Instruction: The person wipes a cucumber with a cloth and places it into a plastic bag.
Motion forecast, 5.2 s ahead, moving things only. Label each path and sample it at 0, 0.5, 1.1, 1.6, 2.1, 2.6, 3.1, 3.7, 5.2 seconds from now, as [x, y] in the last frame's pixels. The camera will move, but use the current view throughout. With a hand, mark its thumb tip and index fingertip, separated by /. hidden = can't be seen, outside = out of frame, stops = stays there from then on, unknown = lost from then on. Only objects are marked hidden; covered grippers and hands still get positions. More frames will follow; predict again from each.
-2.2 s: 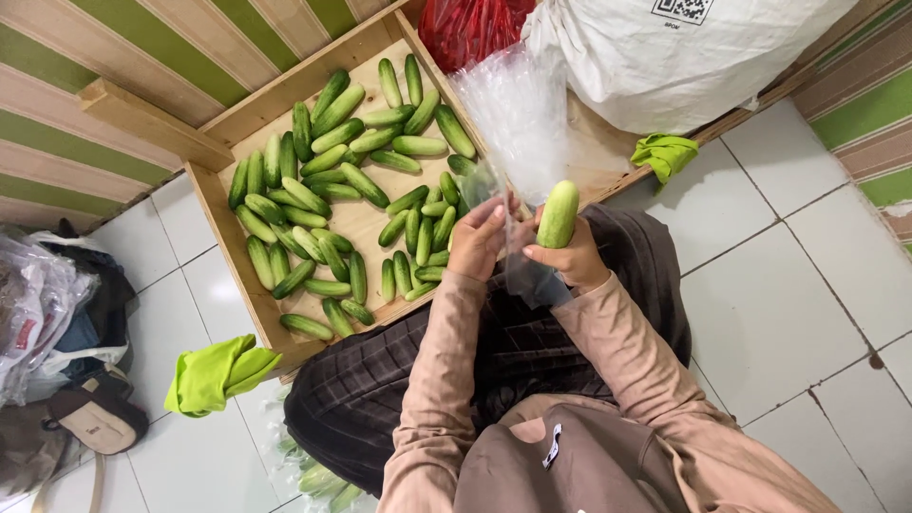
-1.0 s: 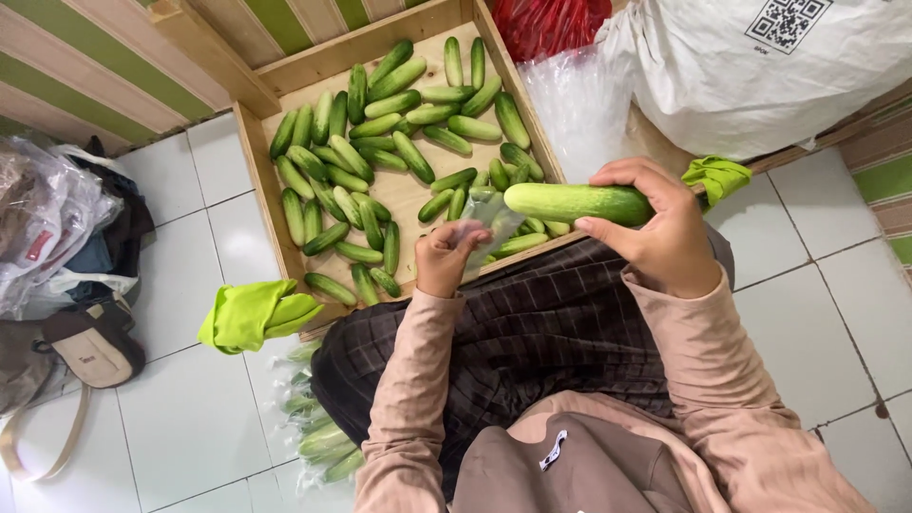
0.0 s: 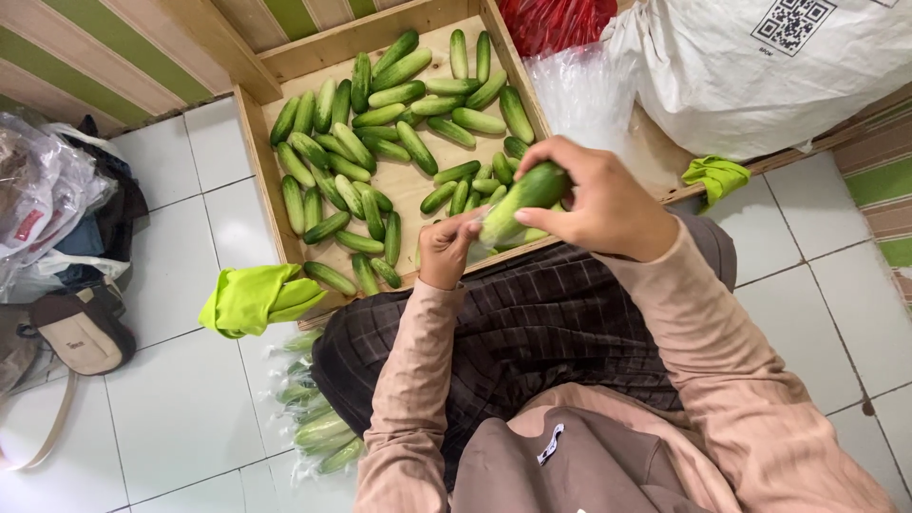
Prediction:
green cucumber: [524, 204] [500, 188] [479, 215] [460, 238] [458, 242] [468, 217] [472, 230] [469, 254] hidden
small clear plastic bag: [492, 235] [489, 250] [483, 249] [462, 241] [455, 234] [465, 215] [468, 228] [469, 249] [487, 223]
left hand: [486, 219]/[488, 213] [495, 239]/[488, 216] [464, 224]/[480, 214] [432, 207]/[455, 190] [435, 212]/[458, 200] [451, 222]/[446, 220] [441, 214]/[436, 214] [475, 225]/[469, 227] [498, 226]/[493, 246]
right hand: [520, 220]/[522, 172] [497, 194]/[493, 149] [478, 231]/[463, 186] [460, 219]/[467, 214] [452, 219]/[462, 222] [468, 206]/[479, 204] [476, 208]/[480, 184] [463, 231]/[450, 208] [481, 197]/[476, 199]

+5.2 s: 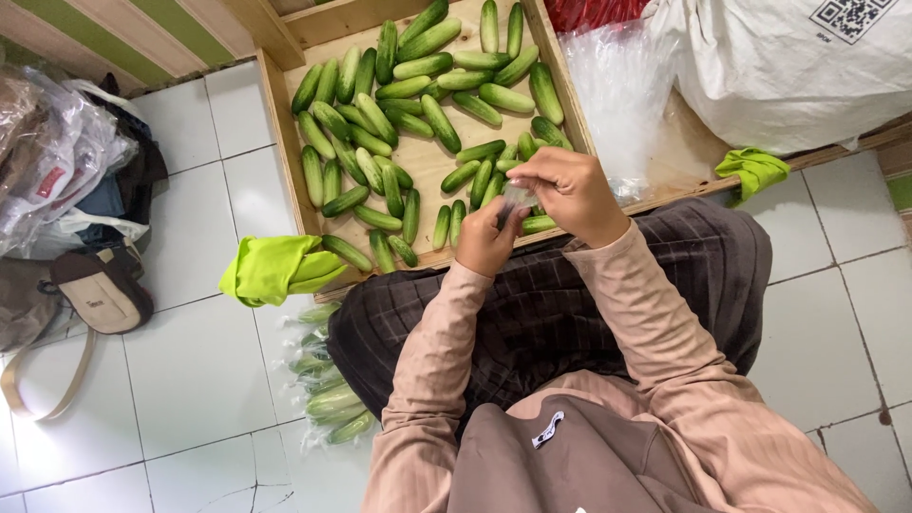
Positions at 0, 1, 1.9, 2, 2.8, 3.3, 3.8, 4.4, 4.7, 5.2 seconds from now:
green cucumber: hidden hidden [568, 262] [581, 240] [528, 208] [503, 220] [506, 211] [515, 237] [516, 237] [519, 232]
small clear plastic bag: [514, 202] [520, 215] [570, 272] [585, 245] [529, 208] [500, 220] [503, 212] [512, 236] stops
left hand: [524, 206]/[517, 227] [522, 221]/[516, 225] [533, 202]/[530, 201] [536, 204]/[532, 200] [507, 208]/[499, 211] [493, 226]/[485, 228] [494, 217]/[491, 217] [514, 235]/[509, 231] [527, 249]/[516, 238] [500, 224]/[507, 232]
right hand: [511, 174]/[506, 175] [530, 208]/[544, 205] [512, 199]/[508, 213] [493, 211]/[489, 223] [497, 219]/[497, 221] [494, 240]/[497, 243] [491, 227]/[497, 232] [518, 234]/[521, 234] [517, 238]/[524, 239] [510, 244]/[514, 246]

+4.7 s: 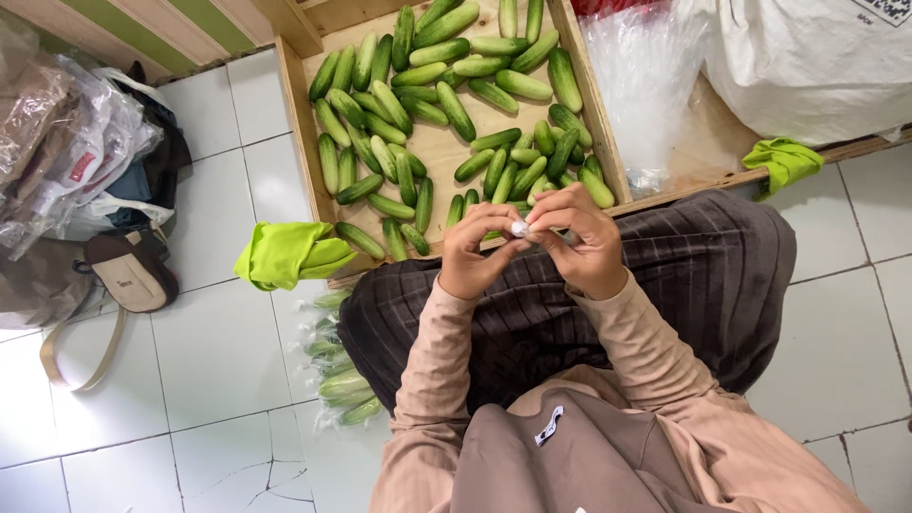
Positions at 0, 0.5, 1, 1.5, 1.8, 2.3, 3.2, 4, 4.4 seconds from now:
green cucumber: [523, 228] [527, 223] [522, 232] [517, 241] [515, 245] [516, 249] hidden hidden [560, 268]
small clear plastic bag: [520, 229] [522, 224] [498, 212] [507, 228] [512, 238] [515, 242] [529, 214] [530, 222] [560, 275]
left hand: [534, 241]/[523, 230] [509, 215]/[515, 223] [514, 211]/[500, 215] [498, 211]/[490, 223] [512, 209]/[509, 218] [524, 239]/[509, 233] [519, 220]/[519, 240] [524, 229]/[514, 234] [556, 201]/[552, 197]
right hand: [523, 230]/[531, 230] [516, 235]/[520, 237] [503, 222]/[505, 230] [491, 234]/[500, 248] [521, 216]/[514, 203] [512, 231]/[513, 231] [508, 225]/[507, 211] [542, 205]/[534, 207] [529, 229]/[524, 225]

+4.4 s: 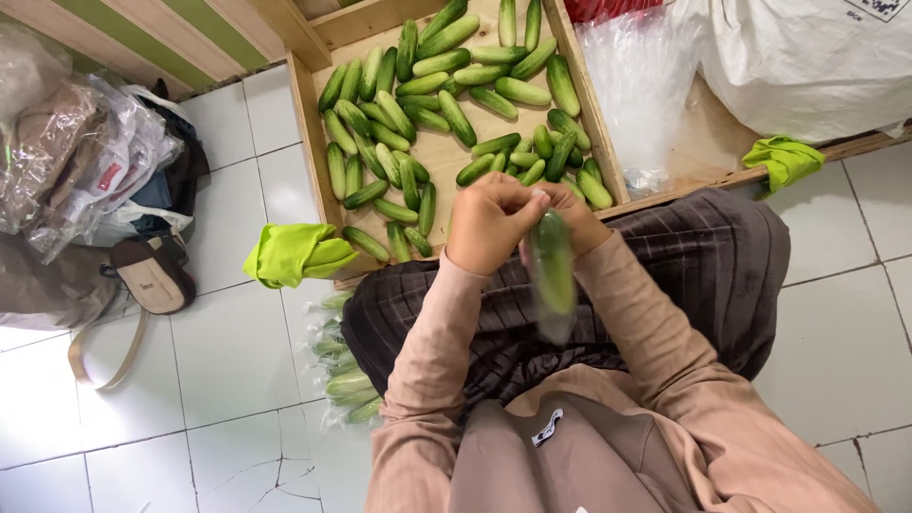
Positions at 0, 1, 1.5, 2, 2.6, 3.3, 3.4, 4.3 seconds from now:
green cucumber: [551, 264] [540, 191] [529, 203] [547, 200] [539, 230] [541, 233] [540, 237] [529, 259]
small clear plastic bag: [551, 271] [543, 190] [532, 205] [551, 202] [535, 228] [540, 235] [540, 240] [529, 259]
left hand: [546, 200]/[542, 195] [527, 190]/[518, 191] [521, 203]/[508, 208] [521, 203]/[521, 202] [529, 228]/[529, 226] [538, 235]/[528, 231] [538, 236]/[530, 232] [529, 239]/[523, 236]
right hand: [521, 227]/[516, 222] [518, 200]/[518, 201] [509, 221]/[514, 219] [519, 217]/[519, 214] [536, 230]/[541, 232] [542, 233]/[540, 237] [541, 233]/[541, 235] [521, 235]/[522, 227]

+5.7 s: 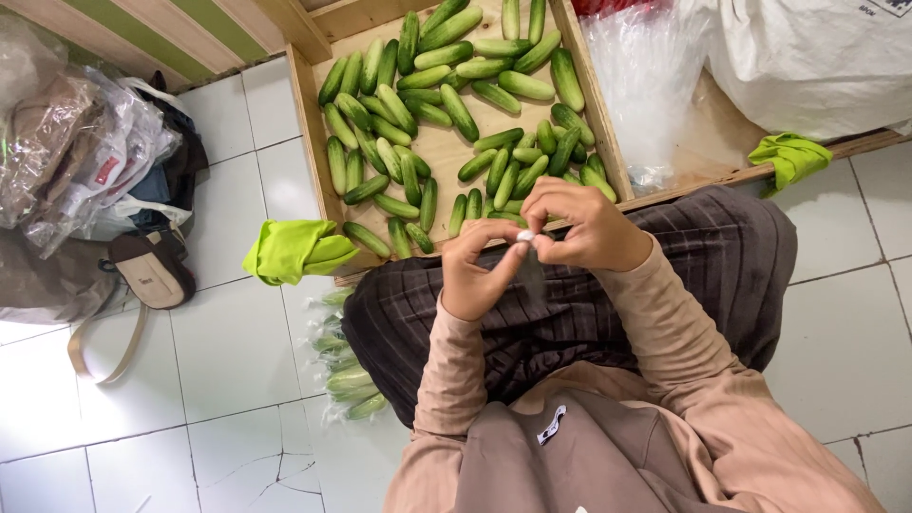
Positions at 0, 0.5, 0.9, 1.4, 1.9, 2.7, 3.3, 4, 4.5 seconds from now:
green cucumber: [530, 265] [529, 277] [527, 276] [549, 280] [531, 278] stops
small clear plastic bag: [530, 268] [529, 279] [529, 279] [550, 283] [531, 283] [532, 280] [534, 277] [534, 282] [535, 285]
left hand: [527, 242]/[523, 234] [522, 243]/[518, 244] [522, 242]/[516, 241] [539, 251]/[533, 245] [524, 247]/[512, 257] [523, 245]/[514, 256] [529, 242]/[523, 238] [515, 246]/[516, 252] [526, 247]/[523, 251]
right hand: [523, 235]/[535, 237] [522, 242]/[522, 248] [523, 245]/[529, 244] [528, 238]/[536, 243] [520, 247]/[522, 244] [524, 245]/[528, 238] [527, 233]/[525, 238] [524, 246]/[520, 250] [521, 234]/[518, 243]

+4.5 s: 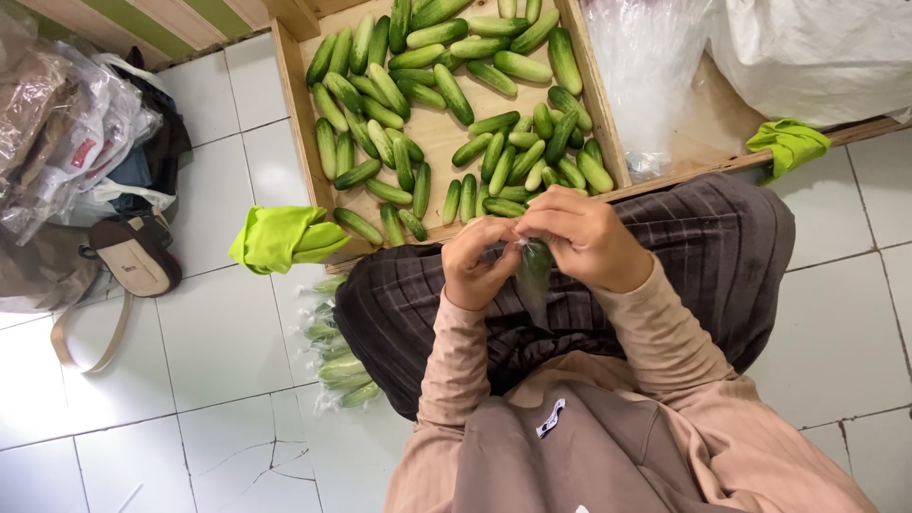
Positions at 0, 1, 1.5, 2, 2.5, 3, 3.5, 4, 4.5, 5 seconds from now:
green cucumber: [533, 264] [536, 252] [532, 258] [535, 260] [536, 256] [529, 254] [533, 254] [532, 249] [533, 245] [514, 250]
small clear plastic bag: [533, 274] [533, 254] [528, 263] [535, 260] [536, 253] [529, 251] [533, 254] [532, 246] [533, 243] [515, 257]
left hand: [523, 235]/[520, 239] [530, 233]/[525, 233] [534, 229]/[526, 213] [534, 231]/[538, 221] [533, 229]/[537, 222] [527, 225]/[528, 229] [528, 223]/[528, 234] [530, 221]/[531, 222] [530, 223]/[531, 218] [530, 251]/[509, 219]
right hand: [519, 221]/[515, 231] [526, 212]/[528, 227] [525, 210]/[529, 223] [531, 208]/[538, 225] [538, 196]/[539, 218] [523, 214]/[523, 218] [526, 205]/[526, 214] [529, 197]/[527, 207] [525, 197]/[523, 205] [499, 202]/[497, 201]

